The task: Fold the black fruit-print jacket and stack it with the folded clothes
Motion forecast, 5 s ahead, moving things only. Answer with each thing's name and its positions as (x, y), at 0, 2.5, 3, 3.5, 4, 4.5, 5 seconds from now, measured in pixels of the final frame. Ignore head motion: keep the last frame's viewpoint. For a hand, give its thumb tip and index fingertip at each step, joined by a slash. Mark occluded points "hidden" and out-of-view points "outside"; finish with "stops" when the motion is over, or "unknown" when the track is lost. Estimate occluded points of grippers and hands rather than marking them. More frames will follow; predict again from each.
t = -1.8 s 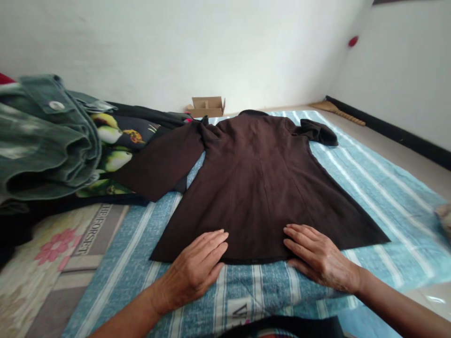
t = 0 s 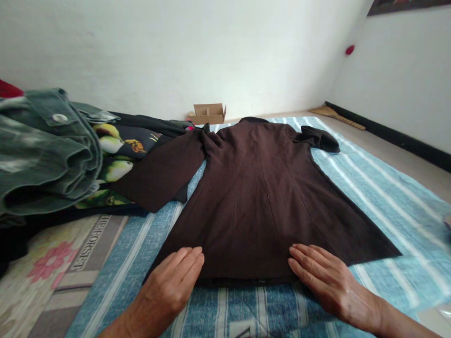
dark brown jacket: (259, 195) (259, 195) (259, 195) (259, 195) (259, 195) (259, 195) (249, 173)
left hand: (187, 272)/(208, 262) (257, 195)/(244, 178) (254, 196)/(240, 180) (250, 186)/(239, 176) (248, 151)/(240, 146) (246, 155)/(237, 150) (294, 150)/(292, 149)

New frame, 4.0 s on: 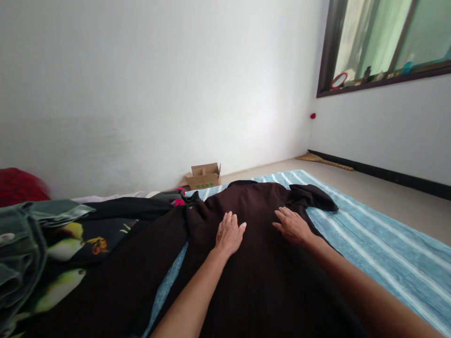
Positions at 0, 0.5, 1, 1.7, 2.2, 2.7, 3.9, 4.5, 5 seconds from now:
dark brown jacket: (255, 261) (255, 261) (248, 252) (247, 249) (246, 250) (246, 250) (247, 250) (249, 247) (248, 244)
left hand: (244, 224)/(235, 217) (243, 227)/(233, 220) (296, 214)/(293, 211) (300, 215)/(292, 209) (299, 216)/(293, 210) (304, 215)/(295, 207) (306, 217)/(296, 209) (286, 199)/(277, 195) (280, 196)/(275, 194)
right hand: (274, 224)/(275, 215) (277, 224)/(283, 214) (311, 210)/(308, 209) (307, 213)/(305, 215) (304, 215)/(303, 211) (312, 213)/(309, 215) (306, 208)/(308, 209) (308, 209)/(308, 210) (307, 204)/(308, 207)

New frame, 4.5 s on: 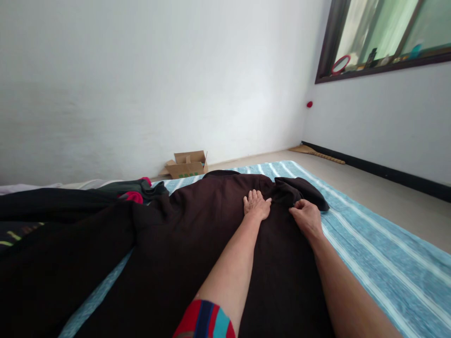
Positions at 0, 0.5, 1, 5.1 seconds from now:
right hand: (294, 210)/(293, 211) (293, 204)/(294, 207) (313, 196)/(314, 193) (274, 238)/(272, 232)

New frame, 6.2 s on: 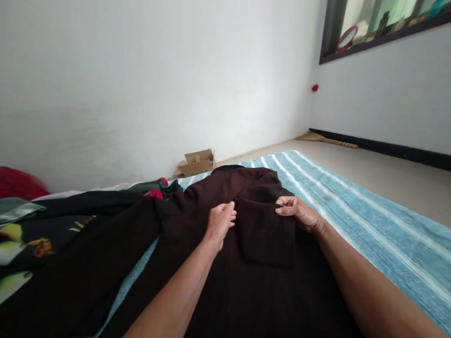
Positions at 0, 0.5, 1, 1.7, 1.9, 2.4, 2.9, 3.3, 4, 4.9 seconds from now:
dark brown jacket: (229, 252) (226, 256) (222, 251) (220, 253) (220, 254) (221, 253) (221, 254) (221, 255) (222, 259) (219, 260)
left hand: (236, 201)/(237, 209) (265, 228)/(259, 230) (261, 231)/(253, 225) (260, 233)/(251, 228) (261, 233)/(251, 228) (261, 234)/(251, 230) (260, 233)/(252, 228) (260, 234)/(252, 230) (260, 234)/(253, 229) (257, 223)/(254, 226)
right hand: (277, 213)/(280, 211) (277, 212)/(280, 210) (274, 211)/(278, 205) (270, 233)/(270, 229) (268, 234)/(272, 228) (267, 232)/(268, 232) (270, 213)/(274, 218) (333, 169)/(333, 173) (291, 223)/(295, 217) (281, 235)/(280, 225)

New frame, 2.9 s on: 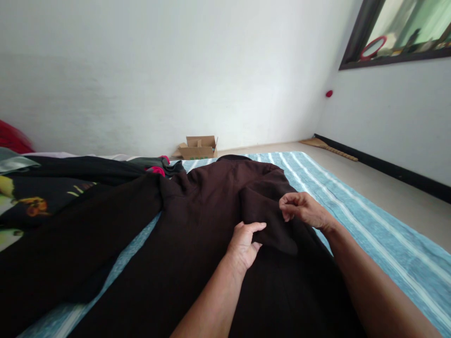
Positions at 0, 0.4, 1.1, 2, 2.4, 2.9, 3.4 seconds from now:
dark brown jacket: (224, 240) (223, 242) (224, 246) (221, 246) (222, 246) (220, 248) (220, 255)
left hand: (266, 226)/(257, 221) (266, 227)/(257, 222) (266, 227)/(259, 221) (264, 216)/(260, 219) (262, 216)/(261, 216) (284, 199)/(279, 201) (278, 135)/(273, 135)
right hand: (280, 208)/(283, 214) (346, 175)/(345, 179) (298, 221)/(300, 216) (287, 231)/(286, 221) (325, 257)/(331, 256) (341, 281)/(343, 282) (332, 295)/(312, 269)

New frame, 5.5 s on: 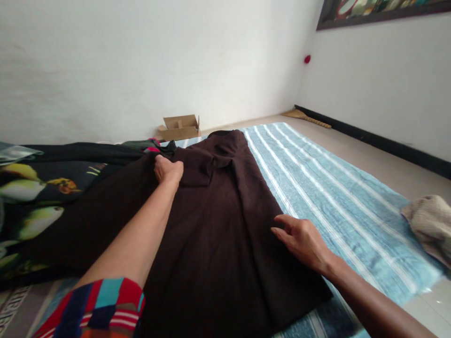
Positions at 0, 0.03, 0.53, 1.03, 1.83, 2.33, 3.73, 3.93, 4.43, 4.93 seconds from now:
dark brown jacket: (220, 223) (220, 224) (222, 218) (223, 219) (222, 218) (214, 200) stops
left hand: (186, 165)/(175, 157) (186, 165)/(175, 157) (236, 183)/(235, 178) (245, 192)/(243, 181) (250, 212)/(246, 208) (265, 196)/(254, 183) unknown
right hand: (274, 228)/(274, 221) (279, 226)/(279, 220) (290, 239)/(292, 239) (292, 238)/(293, 239) (284, 288)/(280, 255) (281, 244)/(279, 244) (314, 154)/(317, 158) (335, 157)/(344, 160) (279, 175)/(277, 173) (239, 163)/(235, 159)

